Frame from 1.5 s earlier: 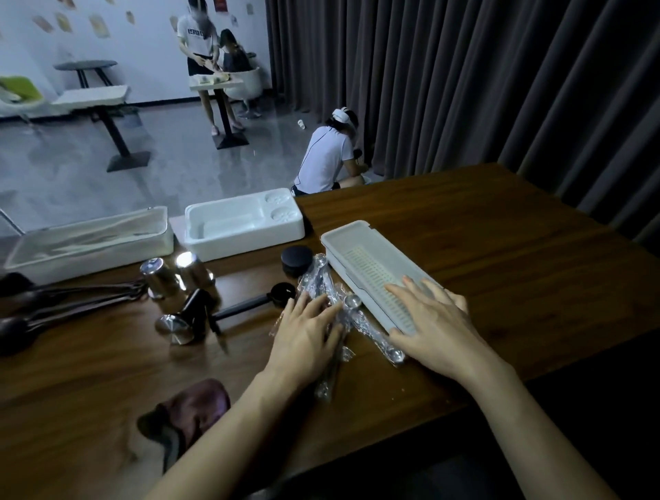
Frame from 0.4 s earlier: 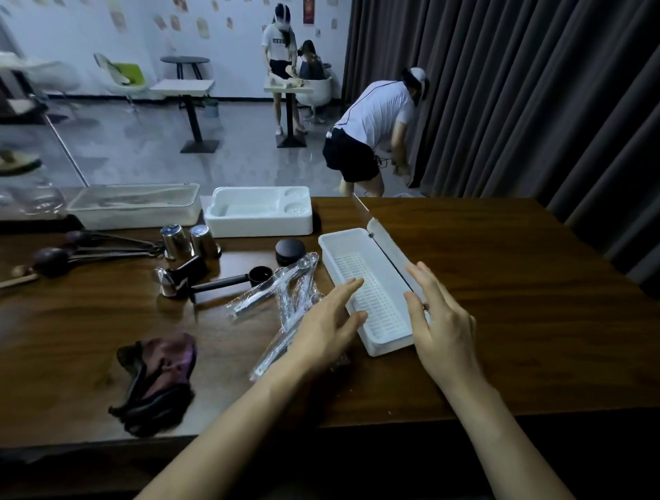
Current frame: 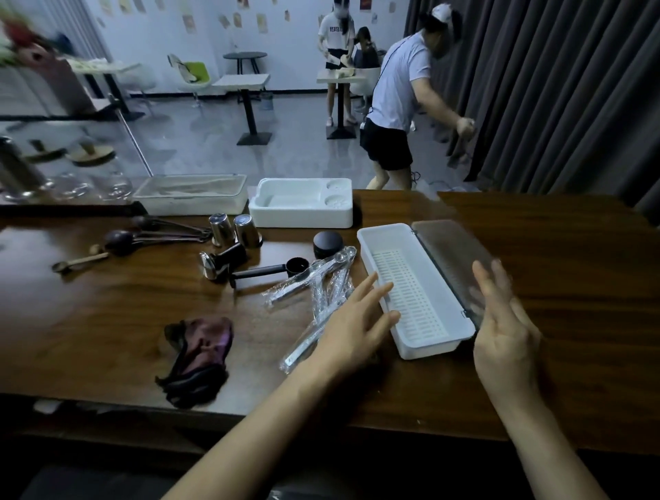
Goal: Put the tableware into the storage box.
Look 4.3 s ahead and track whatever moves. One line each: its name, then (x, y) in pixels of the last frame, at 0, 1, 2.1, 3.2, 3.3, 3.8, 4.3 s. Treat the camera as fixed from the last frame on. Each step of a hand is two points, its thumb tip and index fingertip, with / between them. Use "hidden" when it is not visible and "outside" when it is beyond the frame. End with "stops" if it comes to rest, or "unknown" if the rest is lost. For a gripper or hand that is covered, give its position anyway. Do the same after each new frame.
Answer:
plastic-wrapped metal spoon: (307, 342) (336, 310) (420, 281) (418, 293) stops
plastic-wrapped metal spoon: (307, 276) (307, 276) (307, 276) (324, 285) (325, 284) (398, 269) (401, 297)
left hand: (397, 310)/(390, 278) (329, 310)/(347, 310) (427, 283)/(415, 266) (319, 301)/(337, 292) (328, 297)/(338, 288) (409, 273)/(401, 259) (374, 269)/(376, 257)
right hand: (484, 303)/(479, 267) (433, 336)/(451, 295) (436, 336)/(444, 298) (432, 335)/(443, 305) (431, 337)/(441, 304) (436, 334)/(461, 292) (430, 330)/(457, 293)

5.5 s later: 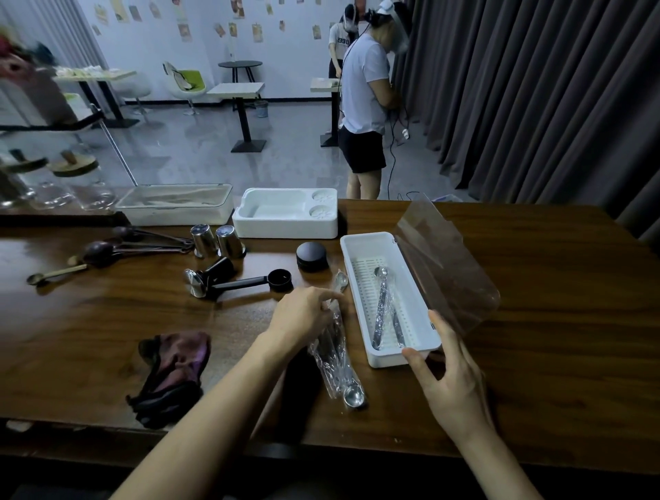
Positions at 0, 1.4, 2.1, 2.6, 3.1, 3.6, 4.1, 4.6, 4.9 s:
plastic-wrapped metal spoon: (334, 297) (373, 300) (373, 300) hidden hidden hidden hidden hidden hidden
plastic-wrapped metal spoon: (326, 361) (313, 343) (315, 335) (380, 304) (384, 307) hidden hidden hidden hidden
plastic-wrapped metal spoon: (345, 366) (345, 366) (345, 366) (345, 366) (360, 350) (357, 357) (347, 362) (298, 344) (312, 338)
left hand: (331, 308)/(343, 292) (324, 302)/(328, 289) (325, 315)/(323, 297) (386, 283)/(378, 264) (337, 309)/(333, 286) (347, 325)/(336, 299) (341, 360)/(358, 347) (296, 336)/(278, 341) (308, 334)/(290, 337)

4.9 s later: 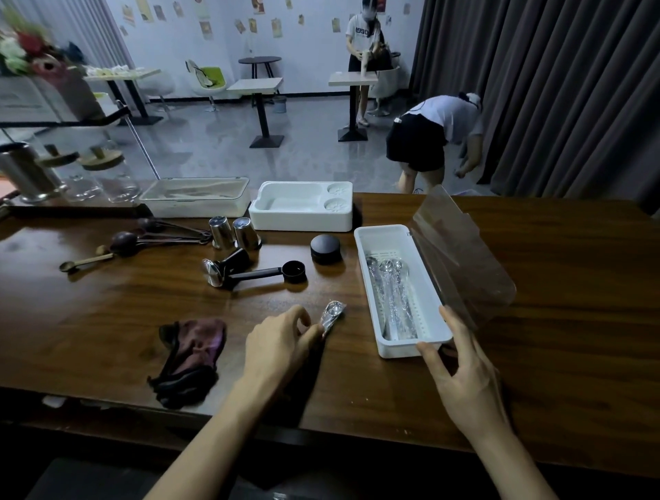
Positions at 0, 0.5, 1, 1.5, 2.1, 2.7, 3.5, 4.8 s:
white storage box with clear hinged lid: (401, 289) (400, 289) (398, 288) (401, 288) (401, 285) (398, 285) (399, 289) (444, 290)
plastic-wrapped metal spoon: (322, 325) (320, 355) (347, 300) (404, 273) (400, 281) (387, 295) hidden hidden
left hand: (320, 324)/(302, 327) (332, 350)/(341, 323) (348, 295)/(349, 277) (404, 279)/(403, 260) (406, 289)/(389, 267) (406, 288)/(391, 291) (380, 280)/(385, 254) (402, 274)/(386, 254)
right hand: (424, 347)/(443, 308) (421, 344)/(441, 305) (421, 341)/(440, 304) (423, 340)/(442, 299) (422, 342)/(443, 297) (417, 339)/(444, 295) (491, 306)/(520, 266) (498, 339)/(496, 330)

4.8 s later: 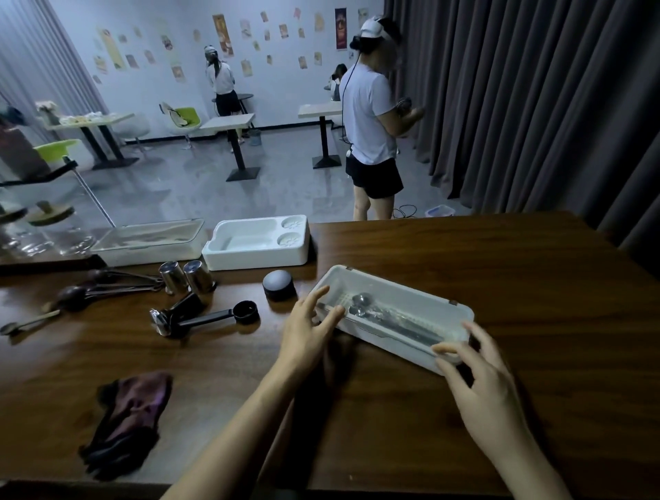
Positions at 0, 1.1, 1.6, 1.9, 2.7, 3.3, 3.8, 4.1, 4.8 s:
white storage box with clear hinged lid: (392, 318) (385, 235) stops
white compartment tray: (257, 241) (257, 241) (257, 241) (257, 241) (263, 242) (270, 245) (273, 220) (274, 221) (276, 357)
left hand: (345, 308)/(331, 288) (348, 239)/(326, 223) (351, 238)/(323, 217) (346, 271)/(322, 239) (215, 235)/(216, 221) (235, 249)/(224, 234) (228, 223)/(216, 204) (221, 234)/(208, 213) (209, 402)/(196, 369)
right hand: (439, 366)/(436, 357) (420, 236)/(431, 226) (417, 234)/(441, 216) (422, 236)/(449, 222) (287, 237)/(289, 228) (282, 246)/(301, 231) (285, 225)/(305, 210) (292, 227)/(310, 210) (305, 393)/(329, 359)

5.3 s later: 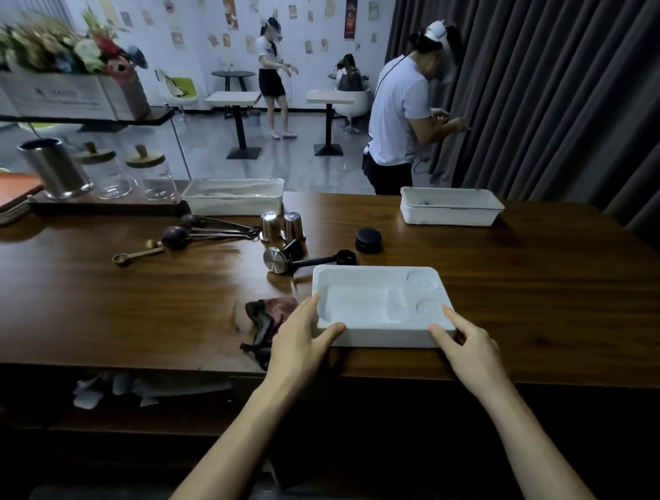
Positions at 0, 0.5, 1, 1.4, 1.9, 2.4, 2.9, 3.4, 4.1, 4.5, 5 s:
white compartment tray: (382, 305) (378, 305) (379, 304) (375, 303) (372, 299) (374, 300) (368, 292) (359, 289) (360, 287) (354, 288) (362, 285)
round black coffee distributor: (368, 240) (368, 240) (368, 240) (368, 238) (402, 243) (415, 266) (408, 260) (402, 255) stops
steel tamper with black handle: (283, 257) (283, 257) (283, 257) (283, 257) (283, 257) (283, 257) (283, 257) (283, 257) (283, 257) (283, 257) (269, 248)
left hand: (341, 322)/(322, 288) (330, 324)/(317, 296) (343, 323)/(320, 288) (342, 321)/(317, 289) (339, 316)/(315, 288) (341, 317)/(315, 287) (333, 308)/(310, 278) (324, 305)/(304, 276) stops
right hand: (431, 322)/(444, 305) (402, 319)/(428, 290) (399, 252)/(401, 238) (362, 242)/(373, 230) (396, 245)/(406, 226) (408, 271)/(421, 244) (399, 266)/(413, 243) (398, 263)/(403, 235) (387, 266)/(406, 233) (343, 242)/(349, 226) (286, 236)/(271, 228)

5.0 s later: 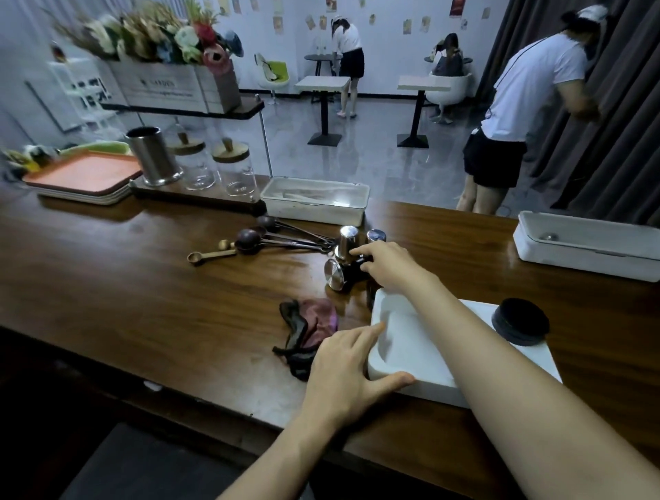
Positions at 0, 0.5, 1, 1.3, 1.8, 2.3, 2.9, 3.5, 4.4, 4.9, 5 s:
steel tamper with black handle: (344, 272) (348, 269) (430, 260) (526, 321) (547, 359) (542, 367) stops
black coffee scoop with flat end: (432, 302) (432, 302) (432, 302) (432, 302) (432, 302) (432, 302) (432, 302) (396, 277) (325, 275) (331, 277) (331, 277)
left hand: (413, 372)/(381, 320) (412, 372)/(383, 320) (413, 369)/(385, 321) (411, 372)/(383, 321) (414, 374)/(383, 322) (411, 371)/(381, 320) (409, 373)/(378, 306) (343, 308)/(327, 289) (315, 265)/(318, 250) (349, 242)/(353, 225) (346, 242)/(351, 228)
right hand: (367, 262)/(350, 248) (363, 277)/(358, 263) (438, 265)/(438, 243) (542, 313)/(545, 282) (561, 348)/(558, 311) (551, 355)/(545, 314) (440, 319)/(453, 289) (416, 286)/(423, 263) (368, 243)/(376, 238) (368, 240)/(375, 230) (369, 239)/(375, 236)

